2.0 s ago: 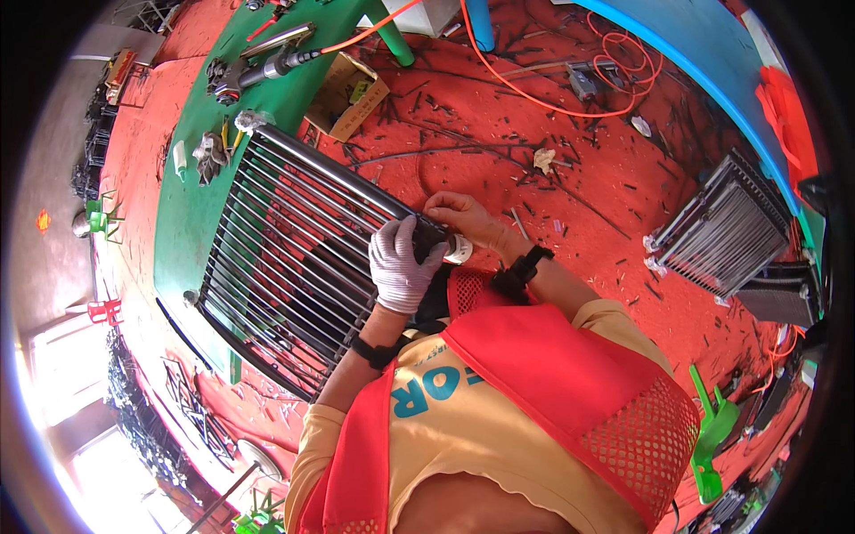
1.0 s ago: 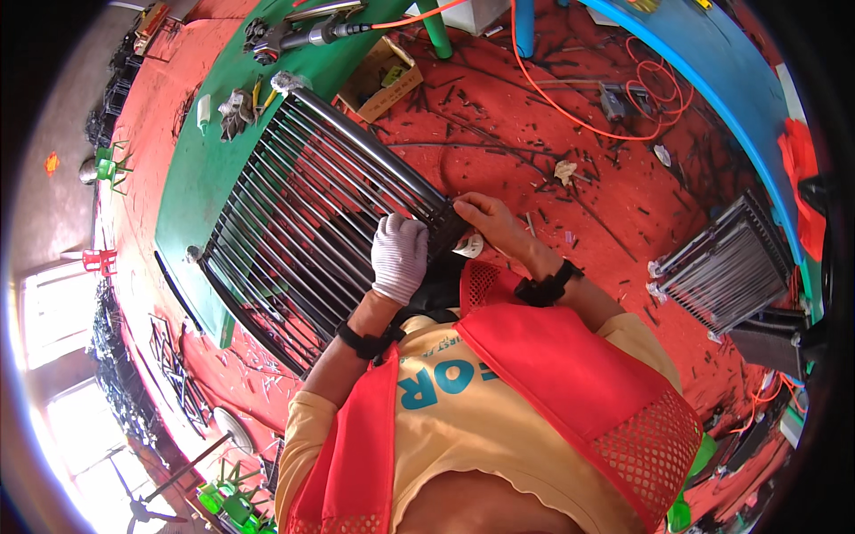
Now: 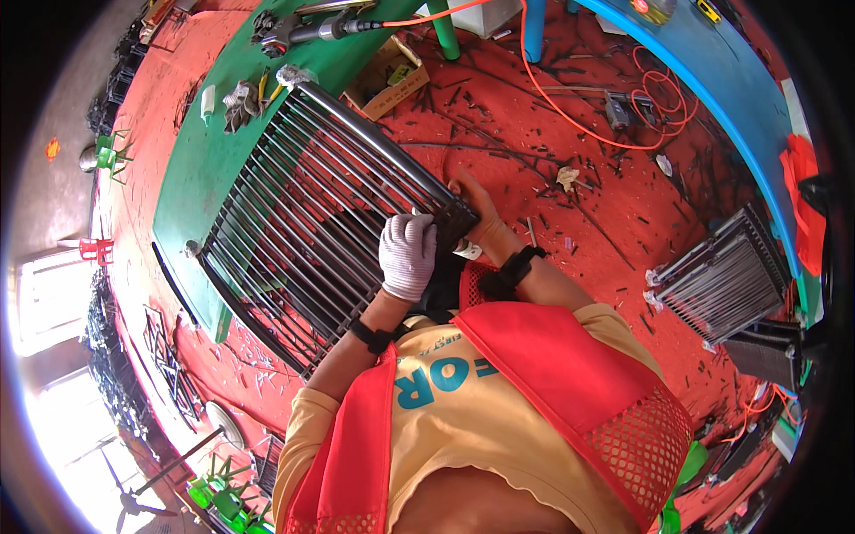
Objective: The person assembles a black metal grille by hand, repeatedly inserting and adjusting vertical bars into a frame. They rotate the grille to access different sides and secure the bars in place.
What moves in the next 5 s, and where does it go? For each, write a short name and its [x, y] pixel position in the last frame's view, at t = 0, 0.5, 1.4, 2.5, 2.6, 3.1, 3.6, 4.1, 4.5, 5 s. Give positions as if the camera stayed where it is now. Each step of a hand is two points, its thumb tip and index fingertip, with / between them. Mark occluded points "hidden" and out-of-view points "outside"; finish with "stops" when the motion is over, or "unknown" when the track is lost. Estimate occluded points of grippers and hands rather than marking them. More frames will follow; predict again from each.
black metal grille frame: [321, 223] [321, 223] [320, 228] [330, 227] [313, 247] [315, 243] [326, 232] [314, 247] [310, 256] [311, 254]
left hand: [432, 228]/[428, 219] [441, 229]/[435, 217] [464, 247]/[444, 224] [277, 384]/[276, 372] [292, 380]/[297, 366] [295, 368]/[310, 362] [308, 363]/[318, 348] [312, 352]/[321, 344] stops
right hand: [459, 168]/[455, 191] [466, 165]/[462, 193] [469, 181]/[467, 198] [476, 174]/[482, 185] [479, 169]/[488, 182] [478, 155]/[487, 162] [342, 323]/[332, 323] [331, 335]/[335, 328] [329, 347]/[326, 339] [341, 353]/[329, 347]

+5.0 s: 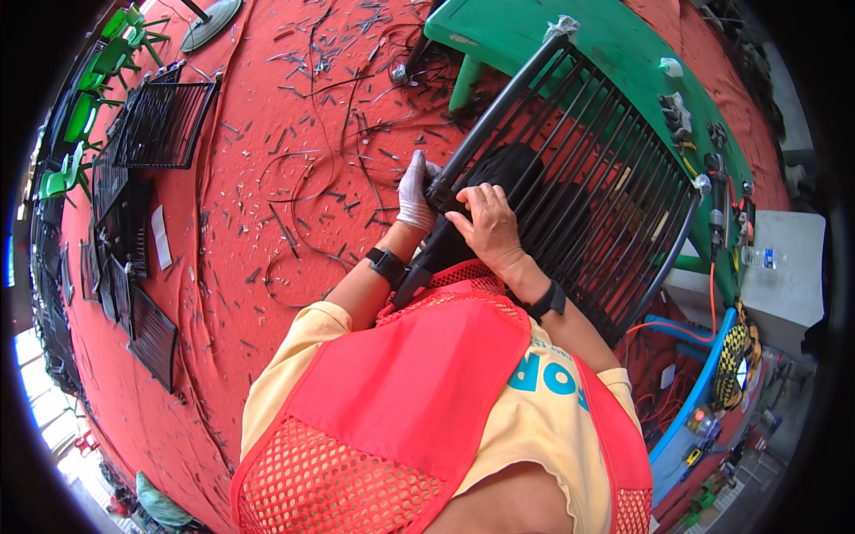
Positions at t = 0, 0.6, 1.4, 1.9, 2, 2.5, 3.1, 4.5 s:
left hand: [414, 152]/[427, 173] [417, 151]/[424, 175] [396, 163]/[422, 172] [432, 206]/[441, 185] [444, 210]/[447, 186] [430, 163]/[439, 172] [413, 154]/[423, 170] [394, 159]/[404, 176]
right hand: [451, 213]/[463, 201] [445, 212]/[460, 200] [451, 205]/[460, 198] [454, 212]/[459, 207] [459, 218]/[462, 212] [465, 234]/[471, 214] [482, 238]/[491, 219] [543, 302]/[559, 277]

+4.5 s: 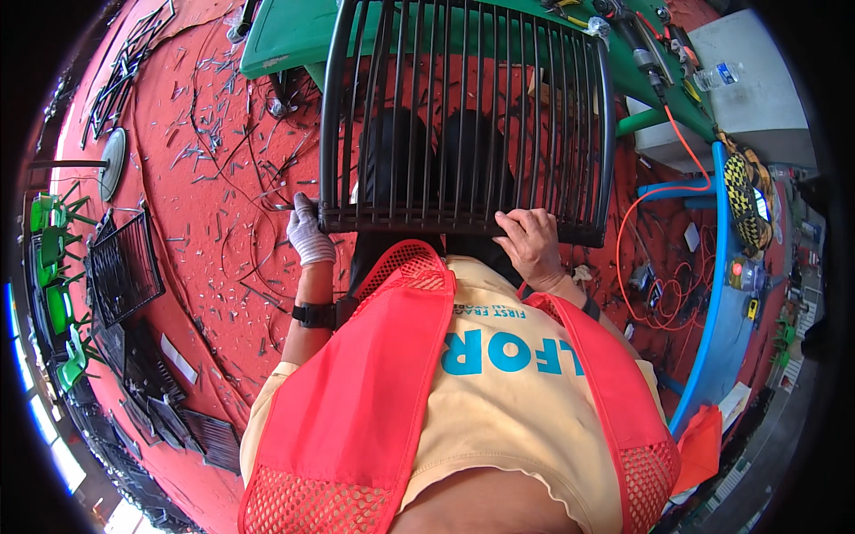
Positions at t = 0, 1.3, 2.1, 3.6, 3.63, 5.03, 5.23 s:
left hand: [294, 194]/[313, 202] [298, 202]/[325, 199] [310, 199]/[319, 194] [320, 209]/[320, 206] stops
right hand: [500, 241]/[498, 211] [420, 240]/[412, 220] [425, 235]/[415, 220] [425, 249]/[421, 216] [434, 253]/[432, 219] [537, 258]/[549, 220] [488, 258]/[489, 220]

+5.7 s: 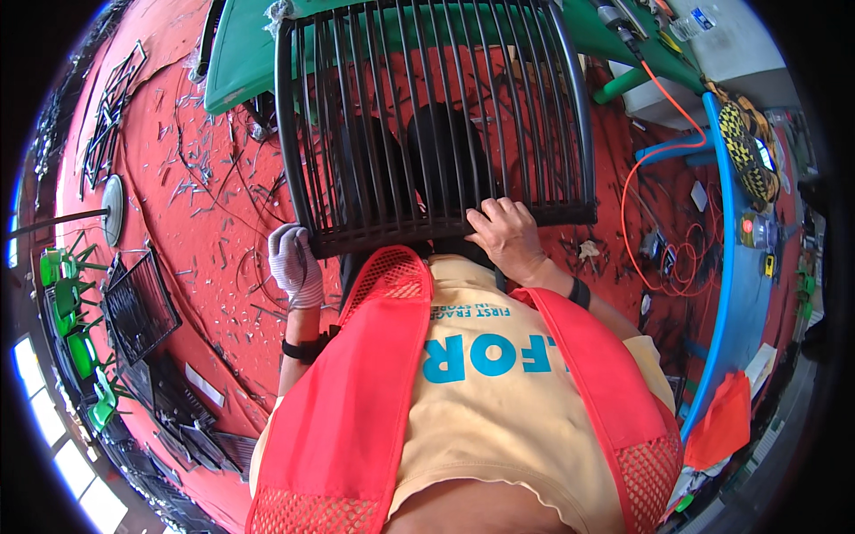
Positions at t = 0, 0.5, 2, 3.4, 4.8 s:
black metal grille frame: [434, 123] [439, 117] [438, 106] [430, 105] [433, 100]
left hand: [300, 230]/[298, 229] [304, 229]/[301, 230] [313, 226]/[321, 216] [340, 215]/[335, 204] [331, 218]/[330, 206]
right hand: [472, 239]/[472, 212] [427, 242]/[424, 216] [395, 246]/[381, 212] [413, 237]/[403, 218] unknown

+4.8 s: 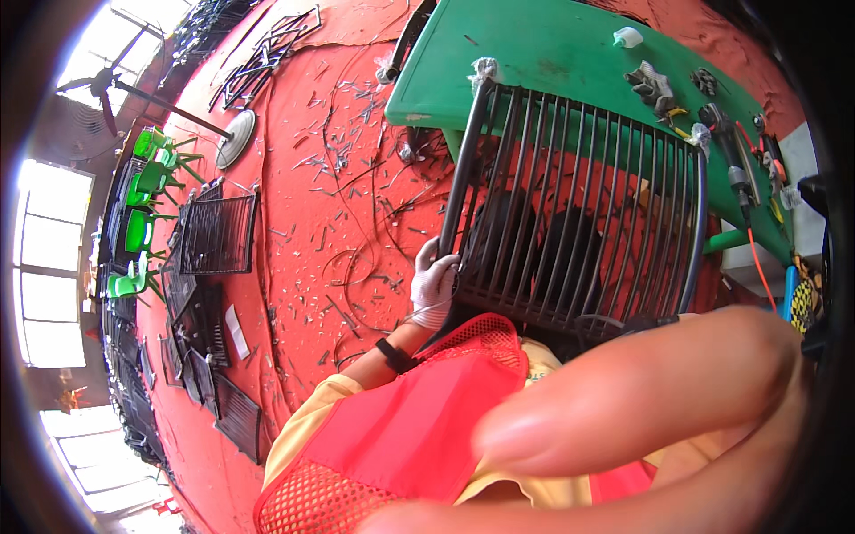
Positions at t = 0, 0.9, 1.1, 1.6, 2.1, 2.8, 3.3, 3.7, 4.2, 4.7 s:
black metal grille frame: [577, 207] [577, 209] [578, 202] [570, 211] [575, 207] [564, 196] [559, 158] [549, 142] [548, 152] [545, 152]
left hand: [452, 266]/[457, 256] [462, 266]/[464, 255] [464, 266]/[465, 254] [475, 263]/[473, 250] [478, 264]/[476, 250] [477, 266]/[471, 251] [497, 226]/[494, 215] [503, 217]/[488, 199] [506, 220]/[501, 216] [500, 227]/[493, 218]

